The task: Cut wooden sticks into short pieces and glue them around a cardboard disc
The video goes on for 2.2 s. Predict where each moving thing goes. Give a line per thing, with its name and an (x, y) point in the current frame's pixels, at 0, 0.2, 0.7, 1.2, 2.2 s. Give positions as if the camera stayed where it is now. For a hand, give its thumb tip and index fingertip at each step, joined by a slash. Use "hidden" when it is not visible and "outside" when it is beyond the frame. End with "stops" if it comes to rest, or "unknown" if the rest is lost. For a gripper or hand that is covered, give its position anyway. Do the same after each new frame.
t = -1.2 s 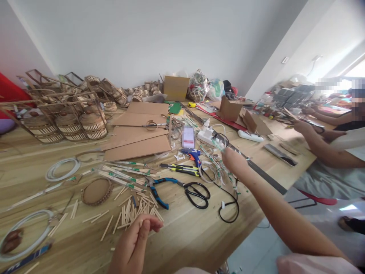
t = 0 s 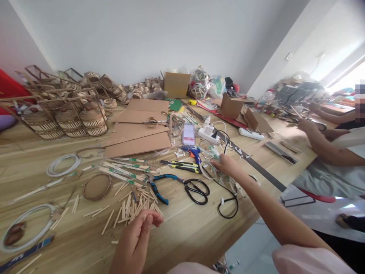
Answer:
bunch of clear and green plastic wrappers: (217, 158) (216, 158) (217, 160) (224, 158) (239, 210)
left hand: (152, 214)/(160, 222) (152, 214)/(160, 222) (153, 216)/(160, 223) (175, 228)/(185, 232) (228, 208)/(234, 216)
right hand: (213, 161)/(218, 161) (210, 161)/(216, 161) (217, 164)/(219, 162) (224, 164)/(223, 165) (229, 169)/(238, 179)

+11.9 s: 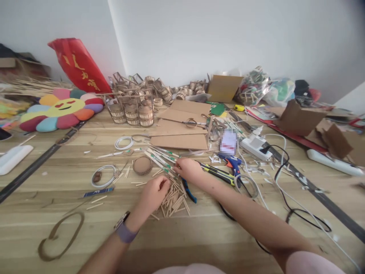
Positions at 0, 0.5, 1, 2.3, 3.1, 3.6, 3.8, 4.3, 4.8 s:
clear and green chopstick wrapper: (161, 164) (158, 163) (161, 181) (303, 182) (288, 185) stops
long wooden chopstick: hidden (156, 160) (155, 174) (159, 166) (164, 173) (166, 174) (165, 172) (152, 174) (152, 174)
long wooden chopstick: hidden (157, 160) (156, 172) (166, 176) (176, 169) (175, 178) (173, 172) (182, 174) (171, 174)
left hand: (168, 182)/(169, 189) (162, 172)/(165, 174) (160, 171)/(165, 183) (146, 177)/(142, 176) (161, 187)/(159, 183) (158, 189)/(159, 199) (165, 190)/(165, 204) (184, 204)/(187, 214) (181, 189)/(180, 198)
right hand: (174, 169)/(177, 169) (172, 176)/(174, 181) (175, 200)/(179, 216) (307, 192)/(305, 203) (254, 178)/(253, 171) (189, 178)/(180, 181) (182, 184)/(175, 188) (179, 196)/(177, 182) (173, 208)/(171, 184)

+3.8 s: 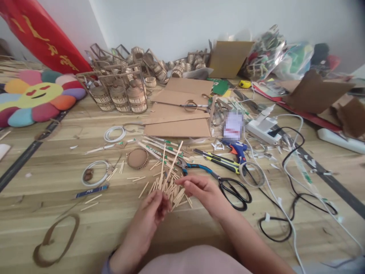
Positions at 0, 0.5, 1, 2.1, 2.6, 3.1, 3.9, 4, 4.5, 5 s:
blue-handled pliers: (190, 167) (190, 167) (190, 167) (190, 167) (190, 167) (190, 167) (196, 177) (200, 180) (212, 196) (203, 211)
long wooden chopstick: (163, 166) (149, 169) stops
long wooden chopstick: (173, 165) (183, 167) (170, 168) (161, 163) (162, 167) (152, 167) (154, 168) (154, 167) (173, 168) (180, 171)
short wooden stick piece: hidden hidden hidden (173, 192) (172, 200) (165, 192) (167, 197) (166, 197) (171, 203) (174, 205)
left hand: (164, 188)/(166, 200) (187, 200)/(190, 210) (183, 186)/(182, 194) (177, 180)/(180, 179) (175, 181)/(176, 185) (166, 182)/(168, 185) (166, 184)/(171, 190) (166, 185)/(170, 191) (181, 192)/(179, 202) (186, 195)/(183, 207)
right hand: (183, 182)/(175, 184) (180, 192)/(178, 176) (175, 205)/(171, 179) (175, 192)/(180, 208) (174, 196)/(171, 200) (184, 189)/(193, 167) (207, 193)/(206, 172) (213, 199)/(211, 177) (236, 217)/(207, 194) (214, 227)/(201, 219)

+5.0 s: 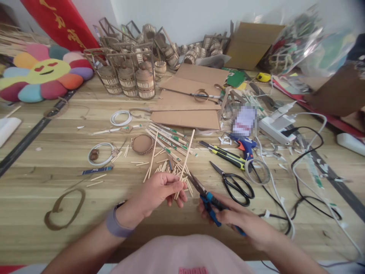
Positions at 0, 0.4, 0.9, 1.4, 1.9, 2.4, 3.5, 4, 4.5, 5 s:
blue-handled pliers: (208, 199) (199, 198) (197, 196) (197, 196) (198, 196) (199, 194) (201, 195) (202, 190) (216, 178) (195, 170)
long wooden chopstick: (186, 160) (192, 168) (194, 171) (195, 171) (198, 170) (204, 166) (206, 171) (207, 166) (191, 149) (205, 168)
short wooden stick piece: (177, 191) (180, 200) (180, 202) (180, 202) (182, 201) hidden hidden hidden hidden hidden
left hand: (190, 183)/(186, 194) (194, 191)/(187, 203) (195, 193)/(190, 206) (196, 194)/(192, 207) (196, 194)/(192, 207) (194, 191)/(189, 194) (196, 188)/(190, 195) (194, 182)/(189, 190) (173, 168)/(174, 177) (175, 179)/(179, 184)
right hand: (215, 216)/(202, 207) (213, 220)/(198, 208) (209, 218)/(197, 208) (209, 216)/(197, 210) (208, 214)/(199, 209) (207, 210)/(198, 206) (212, 216)/(199, 206) (207, 207)/(199, 201) (211, 185)/(212, 186) (192, 173)/(192, 169)

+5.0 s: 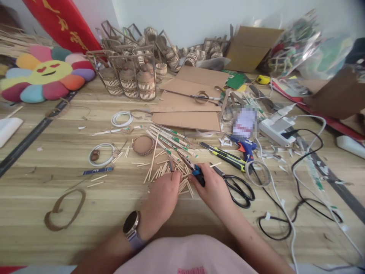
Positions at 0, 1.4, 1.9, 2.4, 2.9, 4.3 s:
blue-handled pliers: (196, 171) (200, 169) (207, 172) (194, 179) (190, 179) (200, 195)
long wooden chopstick: (205, 170) (203, 169) (206, 168) (198, 170) (180, 163) (194, 179)
left hand: (175, 180)/(179, 185) (184, 182)/(183, 191) (180, 171)/(184, 176) (195, 184)/(192, 195) (189, 171)/(184, 182) (195, 191)/(194, 203)
right hand: (192, 174)/(192, 170) (193, 175)/(196, 176) (198, 174)/(198, 174) (191, 186)/(183, 164) (180, 189)/(184, 167) (200, 208)/(192, 206)

